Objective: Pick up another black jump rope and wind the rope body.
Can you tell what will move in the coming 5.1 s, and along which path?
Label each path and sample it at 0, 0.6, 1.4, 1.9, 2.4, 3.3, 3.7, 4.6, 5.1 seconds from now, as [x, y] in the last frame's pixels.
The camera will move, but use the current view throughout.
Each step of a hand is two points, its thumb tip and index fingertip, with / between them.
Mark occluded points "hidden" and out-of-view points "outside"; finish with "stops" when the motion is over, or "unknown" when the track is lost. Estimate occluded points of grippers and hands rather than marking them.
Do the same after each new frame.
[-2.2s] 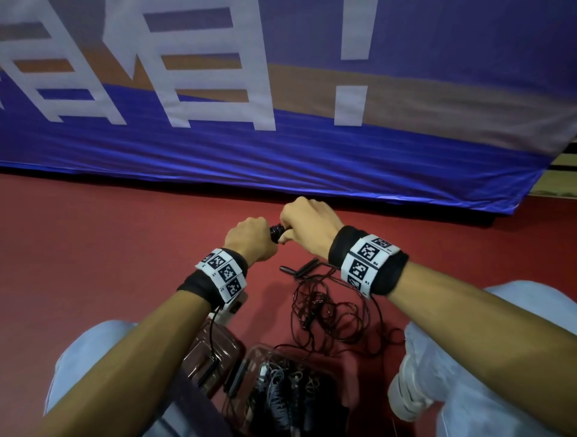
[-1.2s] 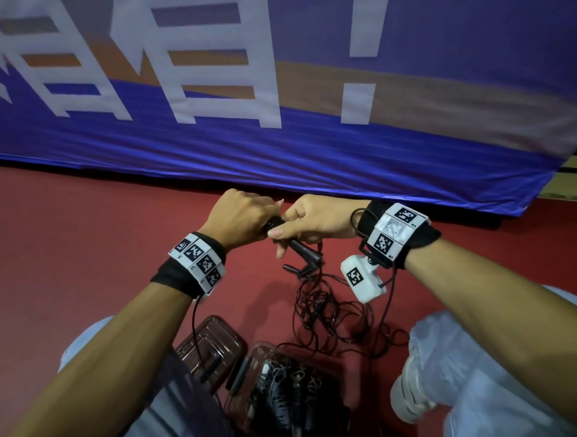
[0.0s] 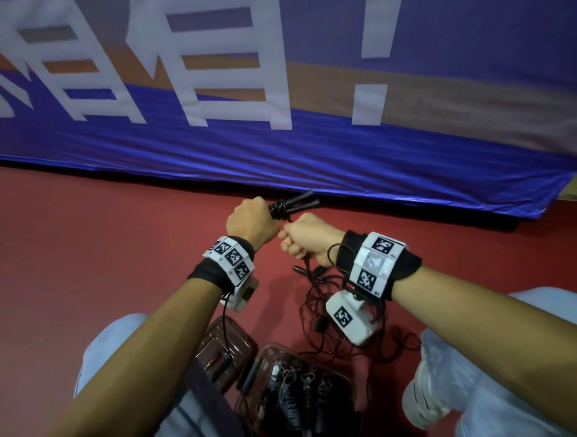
black jump rope: [282, 209] [300, 235] [292, 223] [282, 181] [293, 217] [295, 239] [293, 230] [285, 174] [292, 207]
left hand: [274, 218]/[265, 216] [284, 228]/[278, 230] [295, 193]/[279, 211] [281, 196]/[269, 211] [280, 226]/[271, 224] [276, 232]/[273, 229] [288, 211]/[280, 213] [280, 194]/[274, 207] [276, 217]/[269, 214]
right hand: [289, 232]/[282, 235] [299, 248]/[314, 234] [293, 211]/[298, 242] [293, 181]/[282, 205] [303, 236]/[297, 237] [298, 252]/[306, 231] [294, 241]/[306, 246] [300, 170]/[291, 196] [310, 218]/[300, 229]

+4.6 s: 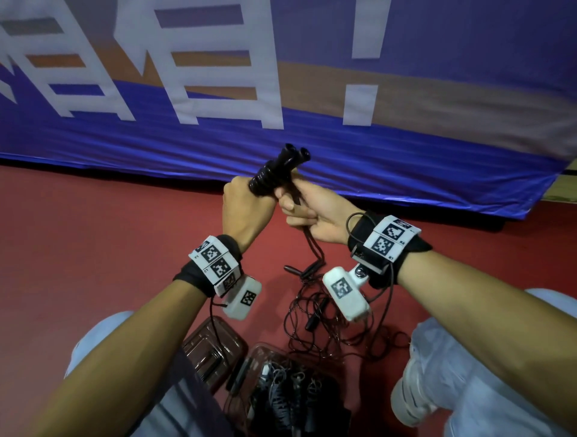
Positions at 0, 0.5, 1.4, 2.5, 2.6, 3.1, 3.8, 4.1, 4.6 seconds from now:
black jump rope: [274, 173] [281, 206] [282, 221] [278, 189] [277, 200] [288, 230] [278, 198] [272, 190] [274, 198]
left hand: [269, 194]/[263, 207] [265, 216]/[259, 214] [269, 201]/[260, 208] [261, 203]/[255, 205] [260, 212]/[253, 210] [267, 225]/[262, 227] [253, 194]/[250, 201] [254, 176]/[244, 193] [265, 189]/[256, 206]
right hand: [289, 169]/[279, 196] [299, 217]/[289, 229] [287, 231]/[294, 233] [292, 198]/[284, 206] [297, 209]/[289, 215] [297, 221]/[305, 237] [290, 188]/[305, 204] [292, 181]/[305, 188] [294, 181]/[300, 213]

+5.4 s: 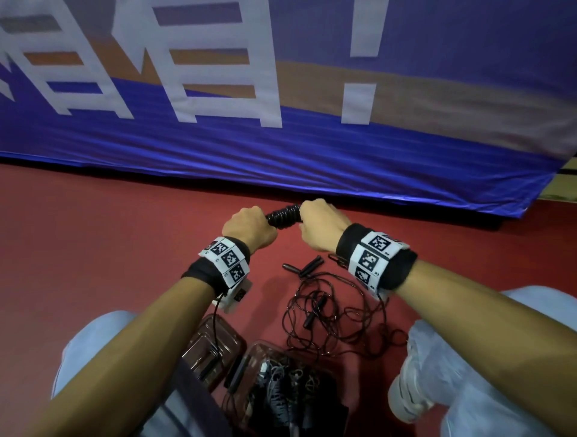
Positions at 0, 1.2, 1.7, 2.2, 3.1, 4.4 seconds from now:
black jump rope: [284, 216] [302, 248] [281, 182] [296, 214] [300, 262] [281, 194]
left hand: [268, 228]/[261, 225] [299, 224]/[296, 225] [265, 197]/[251, 210] [278, 221]/[268, 225] [282, 249]/[285, 250] [270, 189]/[269, 175]
right hand: [306, 224]/[305, 221] [301, 263]/[317, 269] [279, 180]/[279, 206] [292, 235]/[285, 238] [289, 273]/[315, 258] [280, 189]/[274, 206]

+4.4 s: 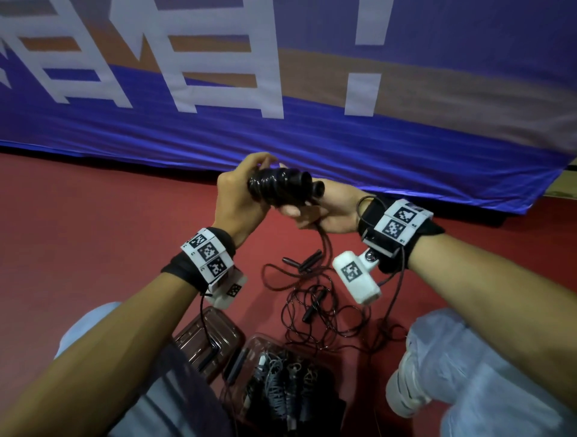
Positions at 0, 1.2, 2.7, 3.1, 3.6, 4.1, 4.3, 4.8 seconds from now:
black jump rope: [281, 186] [316, 221] [312, 207] [281, 237] [298, 234] [298, 222] [295, 214] [291, 201]
left hand: [269, 181]/[269, 166] [288, 210]/[295, 204] [280, 221]/[276, 227] [287, 239]/[281, 245] [295, 236]/[301, 239] [287, 218]/[292, 217] [285, 209]/[284, 209] [293, 209]/[289, 197]
right hand: [281, 181]/[274, 198] [301, 225]/[327, 213] [304, 228]/[288, 217] [282, 264]/[282, 247] [275, 223]/[290, 228] [281, 193]/[288, 209] [285, 187]/[291, 204] [294, 180]/[299, 186]

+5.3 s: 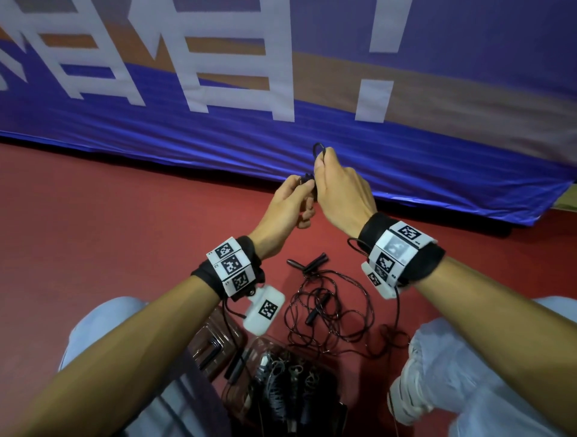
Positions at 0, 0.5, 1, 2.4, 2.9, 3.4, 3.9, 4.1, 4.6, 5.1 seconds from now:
black jump rope: [311, 183] [309, 192] [320, 205] [313, 215] [315, 212] [308, 215] [304, 222] [306, 230] [307, 236] [296, 219]
left hand: [312, 185]/[306, 194] [305, 192]/[308, 203] [304, 186]/[304, 191] [296, 183]/[292, 191] [300, 178]/[294, 190] [299, 181]/[291, 193] [296, 189]/[285, 198] [298, 198]/[283, 206] [297, 213]/[289, 214] [295, 189]/[286, 195]
right hand: [319, 162]/[322, 166] [309, 178]/[314, 184] [333, 143]/[322, 183] [301, 182]/[311, 189] [305, 178]/[314, 186] [309, 164]/[307, 187] [299, 187]/[298, 207] [295, 196]/[296, 211] [294, 206]/[308, 229] [294, 182]/[300, 188]

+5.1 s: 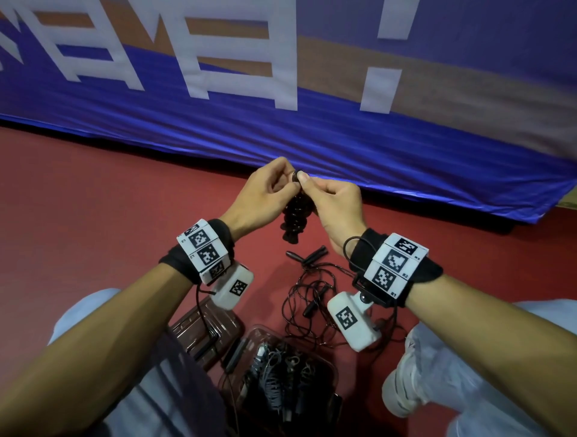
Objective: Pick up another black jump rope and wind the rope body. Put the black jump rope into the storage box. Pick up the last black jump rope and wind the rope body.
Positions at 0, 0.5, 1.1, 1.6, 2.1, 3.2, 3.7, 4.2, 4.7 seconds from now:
black jump rope: [297, 212] [299, 217] [298, 213] [293, 235] [295, 244] [289, 362] hidden hidden hidden
left hand: [296, 181]/[286, 186] [298, 185]/[293, 188] [292, 182]/[290, 182] [281, 196]/[277, 192] [276, 201]/[267, 201] [278, 351]/[277, 354] [279, 325]/[275, 322] [280, 315]/[280, 314] [274, 307]/[273, 305]
right hand: [296, 173]/[301, 179] [301, 177]/[300, 184] [300, 170]/[296, 172] [284, 186]/[292, 195] [289, 199]/[291, 205] [281, 371]/[293, 358] [304, 326]/[305, 317] [317, 277]/[320, 274] [306, 259]/[305, 258]

